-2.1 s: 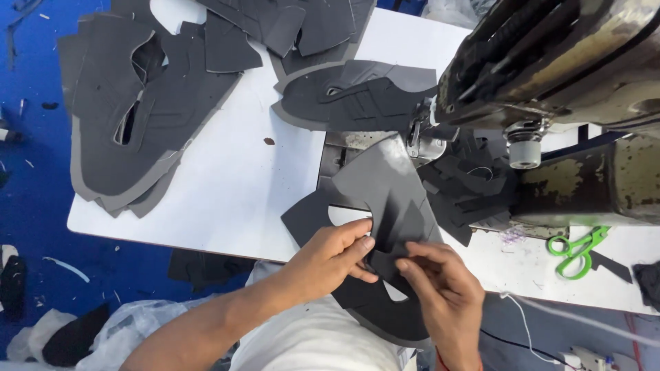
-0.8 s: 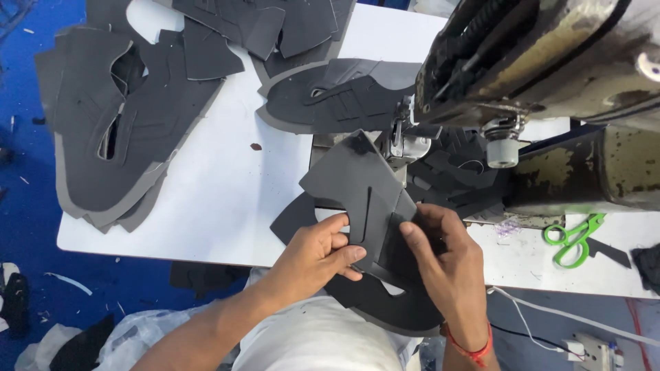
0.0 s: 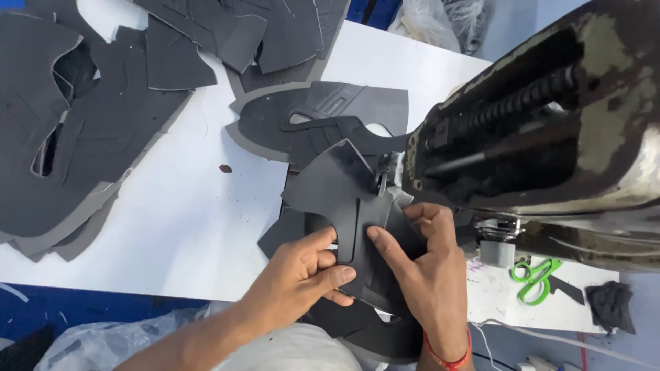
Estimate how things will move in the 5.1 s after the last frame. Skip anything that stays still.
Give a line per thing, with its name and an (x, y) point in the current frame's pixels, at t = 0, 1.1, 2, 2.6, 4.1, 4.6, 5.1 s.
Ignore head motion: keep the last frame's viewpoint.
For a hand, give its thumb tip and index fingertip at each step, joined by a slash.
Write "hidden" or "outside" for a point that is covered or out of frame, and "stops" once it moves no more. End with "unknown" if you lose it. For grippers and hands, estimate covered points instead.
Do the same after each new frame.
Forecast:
dark grey shoe upper: (356, 242) (372, 212) (386, 198) (386, 201) (355, 175) stops
dark grey shoe upper: (320, 122) (320, 122) (320, 122) (320, 122) (320, 122) (248, 112) (205, 142)
green-handled thread snips: hidden (398, 266) hidden hidden (351, 283) (344, 292) (382, 299)
small black fabric strip: (379, 247) (393, 215) hidden hidden hidden hidden hidden
left hand: (351, 266)/(334, 266) (366, 222)/(360, 195) (382, 170)/(368, 168) (385, 151)/(374, 134) (284, 177)/(310, 107) (285, 144)/(230, 136) (285, 159)/(237, 144)
right hand: (373, 231)/(411, 213) (447, 228)/(420, 200) (447, 171)/(460, 152) (440, 182)/(446, 162) (357, 284)/(362, 269) (352, 298)/(354, 283) (385, 297)/(379, 276)

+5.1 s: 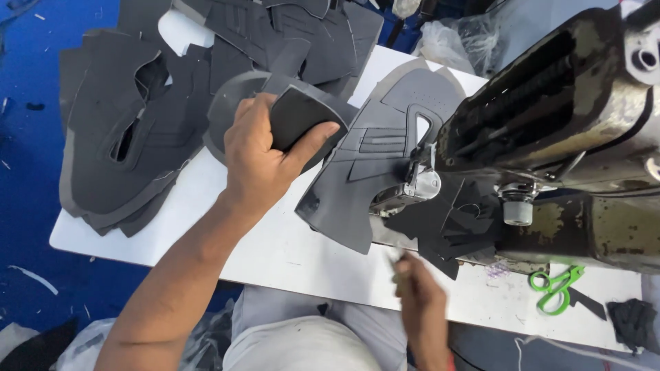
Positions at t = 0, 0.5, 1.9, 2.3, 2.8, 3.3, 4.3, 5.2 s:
dark grey shoe upper: (376, 153) (385, 149) (354, 161) (359, 157) (362, 199) (366, 191) (367, 149) (370, 125)
dark grey shoe upper: (278, 113) (259, 104) (307, 60) stops
green-handled thread snips: (398, 273) (374, 202) (413, 238) (416, 234) (459, 208) (454, 216) (444, 232) (463, 201)
left hand: (333, 129)/(300, 116) (350, 136)/(315, 116) (359, 197)/(358, 188) (364, 190)/(355, 205) (391, 194)/(394, 171) (397, 195)/(391, 164) (376, 198)/(381, 163) (385, 146)/(391, 116)
right hand: (400, 271)/(395, 256) (353, 196)/(372, 181) (393, 228)/(404, 214) (401, 225)/(409, 213) (436, 211)/(447, 193) (437, 201)/(435, 180) (409, 225)/(424, 220) (443, 188)/(446, 179)

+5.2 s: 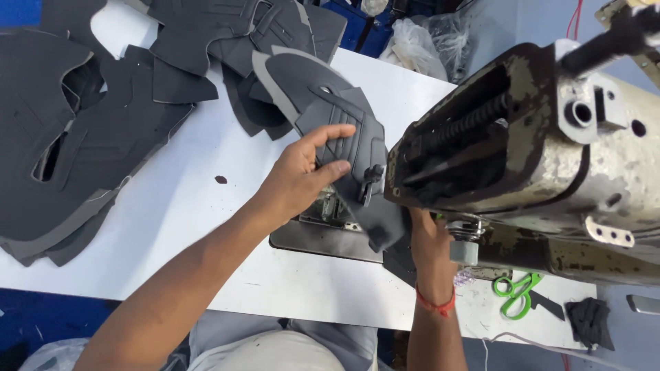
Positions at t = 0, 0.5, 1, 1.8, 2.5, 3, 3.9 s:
dark grey shoe upper: (335, 139) (323, 141) (316, 144) stops
dark grey shoe upper: (70, 144) (70, 144) (70, 144) (50, 136) (328, 296) (319, 296) (330, 293)
green-handled thread snips: (437, 216) (434, 252) (399, 218) (437, 317) (403, 327) (381, 324) (405, 299)
small black fabric strip: hidden hidden hidden (411, 287) (359, 313) (346, 288) (355, 294)
left hand: (349, 166)/(356, 131) (329, 175)/(325, 144) (115, 120)/(122, 103) (76, 141)/(43, 137) (333, 300)/(323, 317) (334, 311)/(327, 314) (333, 313)/(309, 310)
right hand: (417, 202)/(420, 191) (424, 236)/(426, 234) (404, 223)/(401, 205) (411, 302)/(416, 298) (370, 317)/(382, 294) (347, 316)/(360, 290) (370, 294)/(392, 271)

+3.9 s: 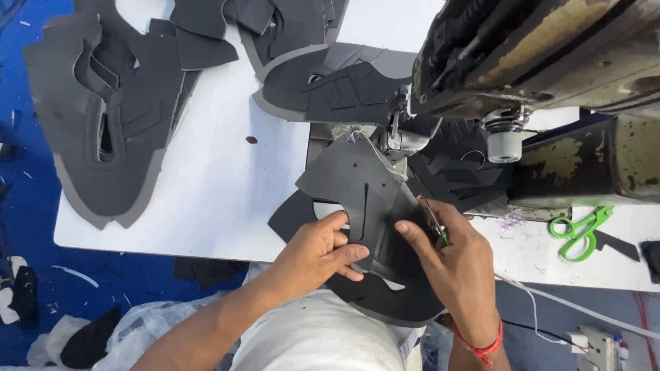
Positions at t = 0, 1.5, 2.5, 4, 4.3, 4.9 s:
dark grey shoe upper: (361, 227) (388, 157) (390, 133) (371, 96) (360, 107) (368, 96)
green-handled thread snips: (438, 227) (451, 133) hidden hidden hidden (462, 200)
small black fabric strip: (386, 227) (404, 160) hidden hidden hidden hidden
left hand: (365, 246)/(342, 245) (384, 159)/(369, 158) (390, 118)/(380, 118) (370, 73)/(345, 41) (336, 122)/(319, 106) (309, 96)/(320, 50)
right hand: (401, 224)/(423, 203) (397, 130)/(431, 131) (461, 118)/(444, 102) (491, 127)/(501, 112) (408, 161)/(411, 132) (435, 183)/(437, 175)

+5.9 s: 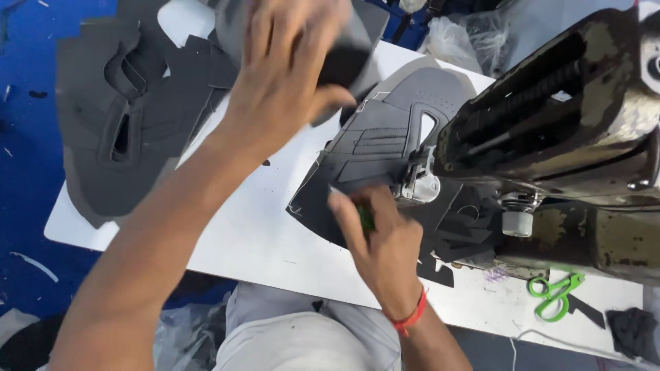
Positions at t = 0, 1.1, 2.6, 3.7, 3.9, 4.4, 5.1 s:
dark grey shoe upper: (379, 149) (351, 168) (366, 166) (374, 133) (374, 127) (348, 85) (353, 124)
green-handled thread snips: (361, 213) (422, 228) (435, 208) (474, 215) (474, 209) (458, 232) (438, 261)
left hand: (348, 101)/(322, 37) (368, 251)/(344, 270) (395, 160)/(413, 150) (389, 167)/(401, 139) (391, 154)/(402, 126) (379, 150)/(376, 116) (169, 135)/(141, 100)
right hand: (330, 208)/(358, 207) (402, 218)/(417, 218) (408, 199)/(431, 203) (448, 194)/(453, 191) (452, 196)/(453, 182) (452, 222)/(448, 227) (433, 253)/(437, 242)

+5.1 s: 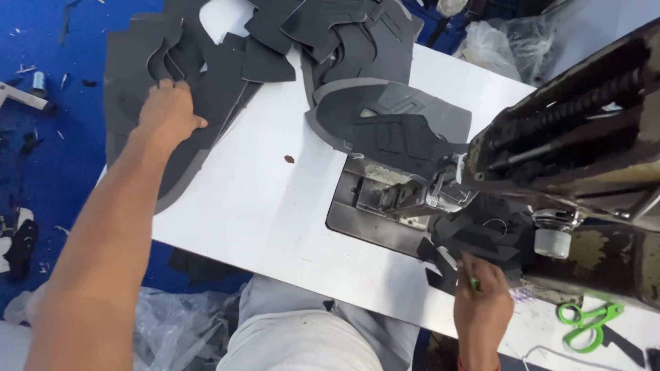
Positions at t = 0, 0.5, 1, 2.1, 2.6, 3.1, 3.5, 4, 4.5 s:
dark grey shoe upper: (170, 118) (169, 115) (376, 269) (379, 282) (387, 284) (404, 263) (411, 224) (416, 203) (427, 187)
green-handled thread snips: (466, 274) (476, 301) (495, 340) (454, 326) (455, 306) (464, 267) (465, 234) (474, 211) (497, 217)
small black fabric strip: hidden (453, 278) (469, 296) (394, 277) (410, 283) (415, 273) (422, 236) (428, 219) (441, 202)
left hand: (204, 125)/(180, 90) (172, 107)/(131, 79) (368, 273)/(366, 271) (378, 293)/(357, 285) (380, 297)/(353, 289) (395, 282)/(384, 268) (398, 253)/(383, 242) (406, 223)/(396, 218) (417, 199)/(410, 171)
right hand: (461, 265)/(467, 254) (452, 291)/(453, 289) (449, 316)/(460, 309) (427, 302)/(434, 292) (428, 291)/(441, 279) (419, 257)/(463, 255) (421, 226)/(463, 222) (427, 199)/(460, 198) (474, 220)/(462, 195)

